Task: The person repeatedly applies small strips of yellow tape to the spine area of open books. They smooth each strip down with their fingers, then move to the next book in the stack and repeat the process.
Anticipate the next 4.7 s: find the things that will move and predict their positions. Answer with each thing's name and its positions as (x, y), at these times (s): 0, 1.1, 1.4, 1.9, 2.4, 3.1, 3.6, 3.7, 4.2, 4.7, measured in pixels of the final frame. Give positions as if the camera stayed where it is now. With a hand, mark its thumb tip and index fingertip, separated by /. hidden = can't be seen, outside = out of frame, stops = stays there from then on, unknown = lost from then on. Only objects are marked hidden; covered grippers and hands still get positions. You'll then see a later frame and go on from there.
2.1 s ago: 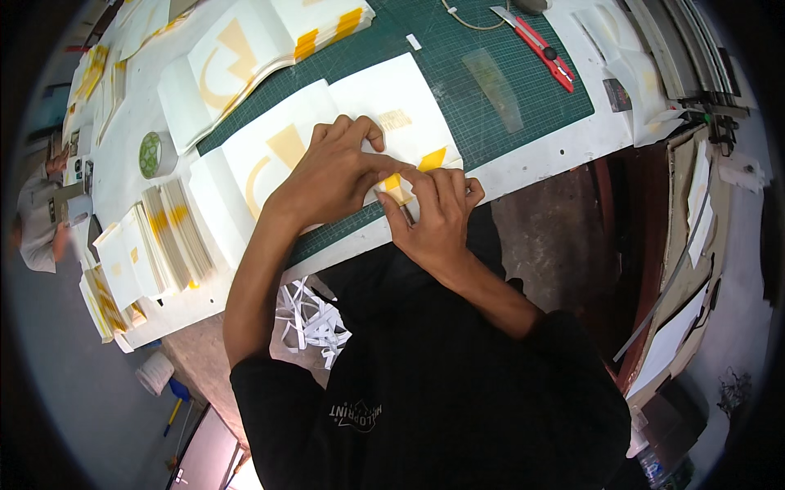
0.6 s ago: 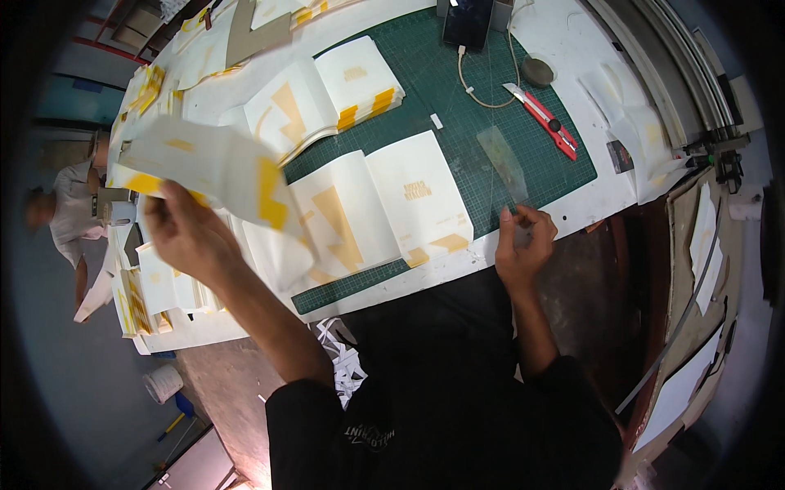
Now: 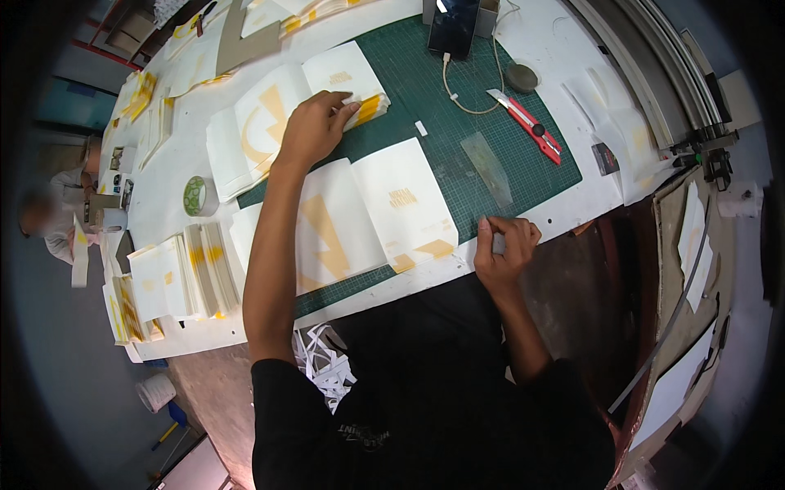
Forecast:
left hand: (351, 107)/(346, 100) (393, 237)/(393, 198) stops
right hand: (482, 223)/(488, 219) (450, 264)/(458, 224) (452, 261)/(460, 222) (454, 259)/(460, 226) (451, 256)/(457, 276) (450, 253)/(460, 269) (420, 264)/(415, 257) (417, 263)/(415, 255) (407, 243)/(412, 234) (409, 243)/(416, 233)

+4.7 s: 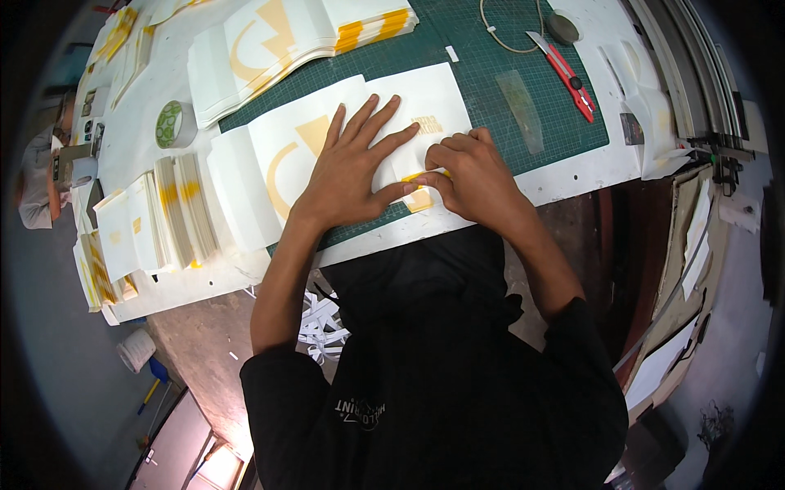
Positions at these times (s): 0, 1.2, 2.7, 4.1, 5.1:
clear plastic strip: (520, 111) (520, 111) (520, 111) (519, 104) (505, 185)
left hand: (410, 188)/(418, 127) (404, 188)/(430, 178) (392, 174)/(430, 174) (428, 180)/(433, 160) (421, 170)/(432, 137)
right hand: (425, 180)/(433, 169) (447, 174)/(474, 159) (441, 186)/(457, 176) (506, 101)/(533, 102) (494, 186)/(506, 172)

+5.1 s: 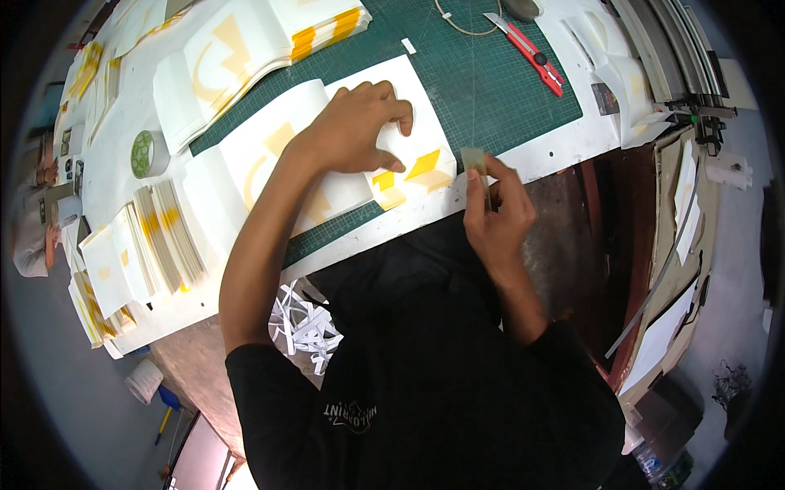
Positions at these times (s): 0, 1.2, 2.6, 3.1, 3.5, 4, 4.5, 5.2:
white paper sheet with yellow print: (315, 154) (313, 133) (255, 46) stops
white paper sheet with yellow print: hidden (386, 148) (386, 148) (312, 154) stops
clear plastic strip: (476, 171) (519, 125) (482, 113) stops
left hand: (392, 167)/(399, 133) (359, 154)/(340, 141) (372, 149)/(371, 113) (375, 163)/(374, 118) unknown
right hand: (468, 174)/(477, 158) (517, 118)/(525, 108) (460, 130)/(456, 117) (446, 165)/(447, 147) (440, 172)/(445, 148) (438, 181)/(447, 146) (437, 183)/(448, 147) (421, 201)/(414, 174)

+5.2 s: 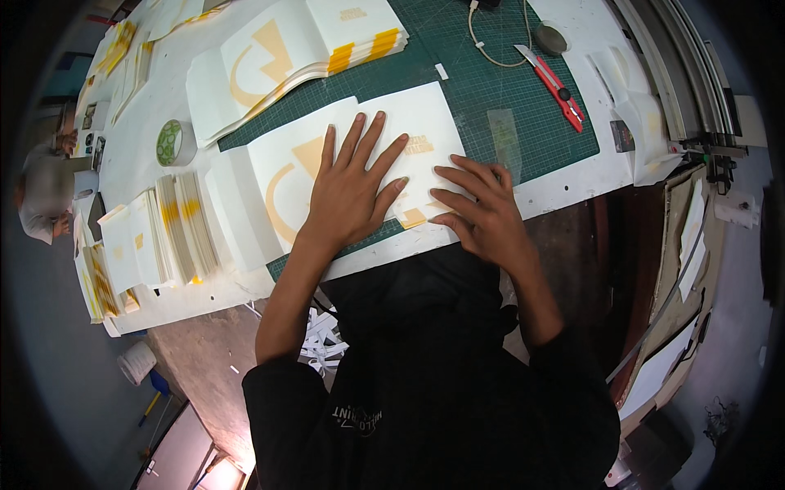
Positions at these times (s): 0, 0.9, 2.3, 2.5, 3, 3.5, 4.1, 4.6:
right hand: (439, 222)/(435, 195) (443, 216)/(439, 203) (437, 213)/(434, 201) (437, 212)/(432, 198) (432, 126)/(447, 109) (434, 129)/(445, 105) (452, 224)/(448, 187) (426, 217)/(423, 208)

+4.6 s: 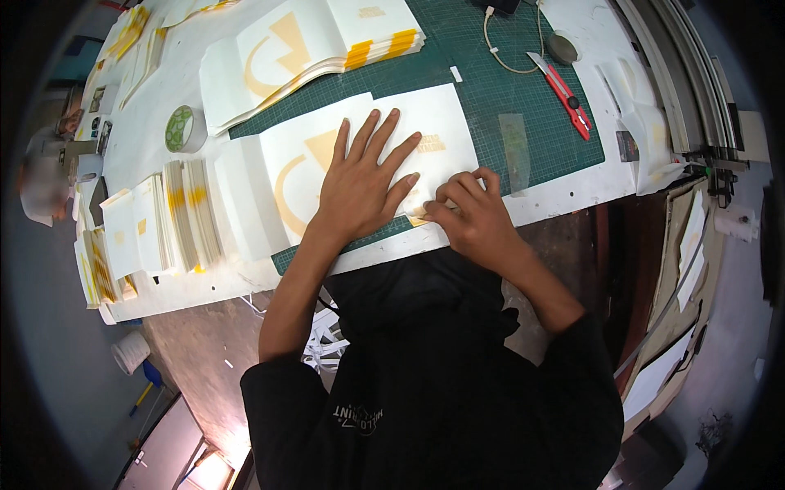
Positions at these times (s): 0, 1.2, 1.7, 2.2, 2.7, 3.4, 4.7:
left hand: (411, 176)/(416, 135) (425, 240)/(414, 206) (436, 240)/(422, 201) (438, 237)/(430, 199) (436, 235)/(428, 198) (433, 194)/(419, 178) (441, 197)/(434, 175)
right hand: (434, 216)/(432, 206) (424, 198)/(436, 189) (441, 188)/(460, 182) (440, 185)/(458, 181) (457, 185)/(476, 177) (470, 185)/(484, 180) (530, 181)/(547, 180)

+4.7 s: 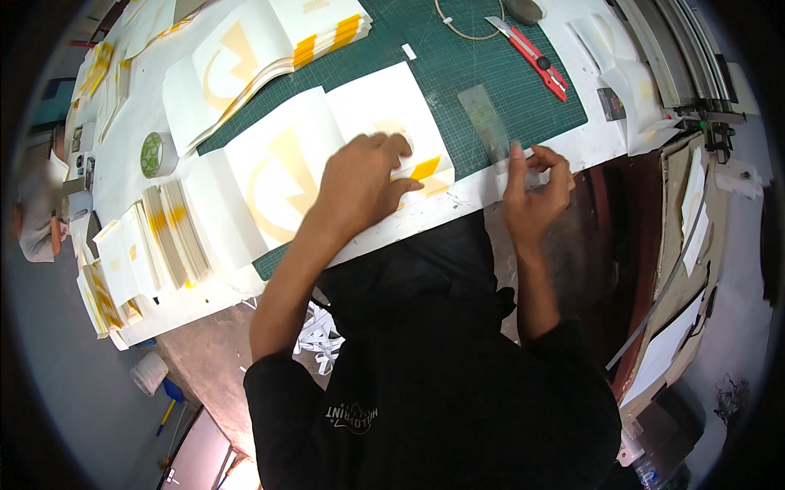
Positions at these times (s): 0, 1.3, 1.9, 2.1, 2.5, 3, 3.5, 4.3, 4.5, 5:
white paper sheet with yellow print: (318, 160) (260, 46) stops
left hand: (411, 181)/(400, 160) (334, 58)/(328, 40) (377, 164)/(374, 124) (378, 163)/(374, 124) unknown
right hand: (506, 152)/(524, 149) (487, 141)/(497, 134) (432, 181)/(449, 159) (432, 182)/(450, 160) (431, 180)/(447, 161) (428, 183)/(444, 162) (418, 133)/(436, 106) (425, 146)/(439, 110) (437, 174)/(445, 138) (432, 193)/(423, 180)

